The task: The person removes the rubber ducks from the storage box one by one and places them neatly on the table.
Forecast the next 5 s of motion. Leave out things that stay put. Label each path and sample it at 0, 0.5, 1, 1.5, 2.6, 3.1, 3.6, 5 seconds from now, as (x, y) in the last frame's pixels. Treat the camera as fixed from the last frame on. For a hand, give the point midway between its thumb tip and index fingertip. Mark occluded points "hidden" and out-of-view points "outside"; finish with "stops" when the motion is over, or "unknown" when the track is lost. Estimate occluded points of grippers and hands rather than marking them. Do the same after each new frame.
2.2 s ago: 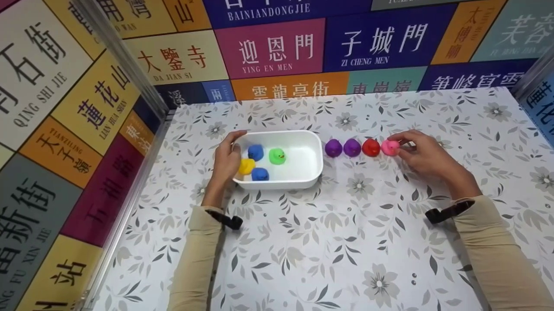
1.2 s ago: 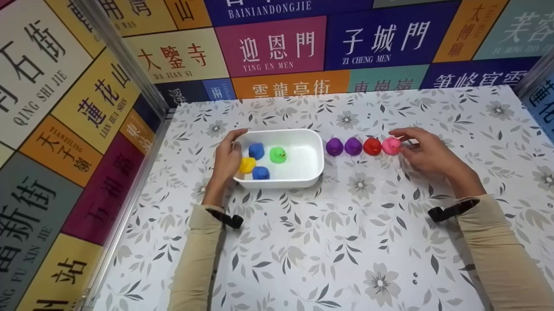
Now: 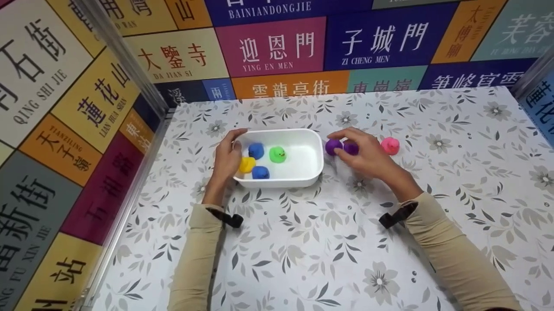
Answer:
green rubber duck: (277, 155) (277, 155) (277, 155) (277, 155) (280, 159) (282, 152) (287, 149) (329, 149)
right hand: (338, 142) (309, 145) (286, 146) (279, 153) (283, 152) (286, 146) (293, 142) (336, 142)

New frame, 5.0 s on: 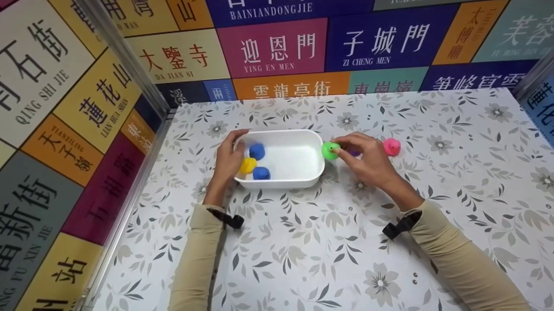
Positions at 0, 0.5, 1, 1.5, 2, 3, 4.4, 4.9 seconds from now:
green rubber duck: (330, 150) (334, 155) (335, 163) stops
right hand: (337, 143) (341, 149) (340, 157) (342, 159) (341, 158) (308, 157) (265, 165) (263, 170)

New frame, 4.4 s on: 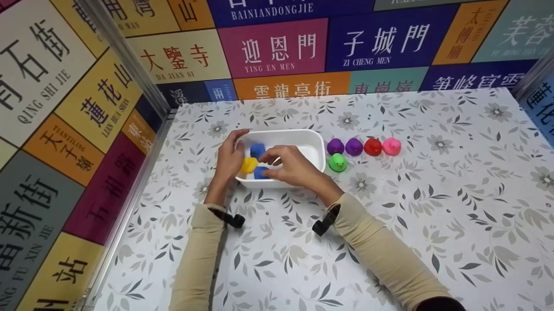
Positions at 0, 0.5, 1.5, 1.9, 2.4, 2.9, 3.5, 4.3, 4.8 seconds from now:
blue rubber duck: (261, 173) (261, 173) (265, 161) (269, 156) (282, 146) (295, 148) (310, 150) (335, 150) (349, 151)
right hand: (266, 164) (264, 169) (268, 154) (273, 150) (288, 140) (302, 143) (318, 143) (344, 144) (357, 145)

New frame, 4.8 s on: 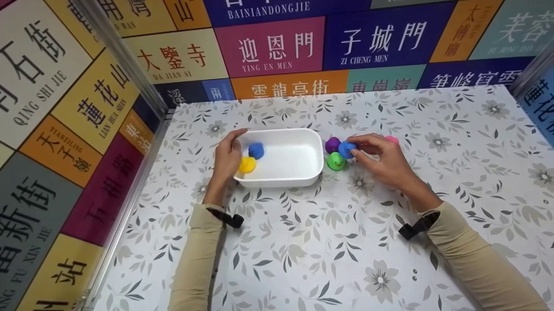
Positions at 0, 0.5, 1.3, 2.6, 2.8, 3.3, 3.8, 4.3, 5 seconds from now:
blue rubber duck: (347, 149) (354, 157) (354, 161) stops
right hand: (355, 144) (362, 151) (362, 156) (319, 151) (306, 154) (282, 152) (261, 153) (254, 151) (266, 152)

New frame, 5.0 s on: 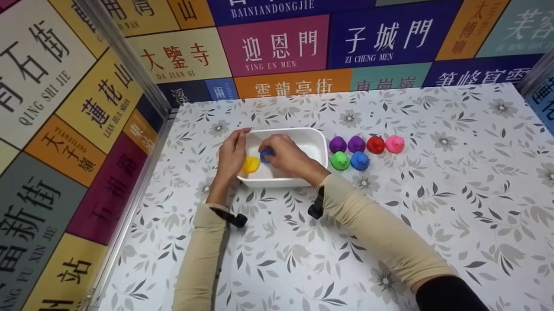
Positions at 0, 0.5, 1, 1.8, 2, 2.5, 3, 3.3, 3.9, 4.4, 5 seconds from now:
blue rubber duck: (267, 155) (270, 150) (286, 144) (316, 141) (321, 143) (337, 147) (351, 151) (363, 153) (381, 161) stops
right hand: (269, 151) (274, 144) (292, 137) (323, 135) (329, 138) (345, 142) (360, 146) (372, 148) (389, 155) stops

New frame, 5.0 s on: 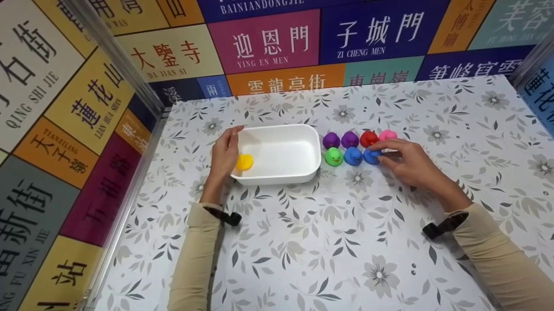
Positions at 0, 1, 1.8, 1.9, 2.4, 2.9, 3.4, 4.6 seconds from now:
yellow rubber duck: (244, 162) (244, 162) (244, 162) (244, 162) (244, 162) (245, 162) (246, 163) (266, 143)
right hand: (379, 151) (368, 136) (296, 150) (287, 152) (256, 157) (244, 159) (249, 158) (272, 138)

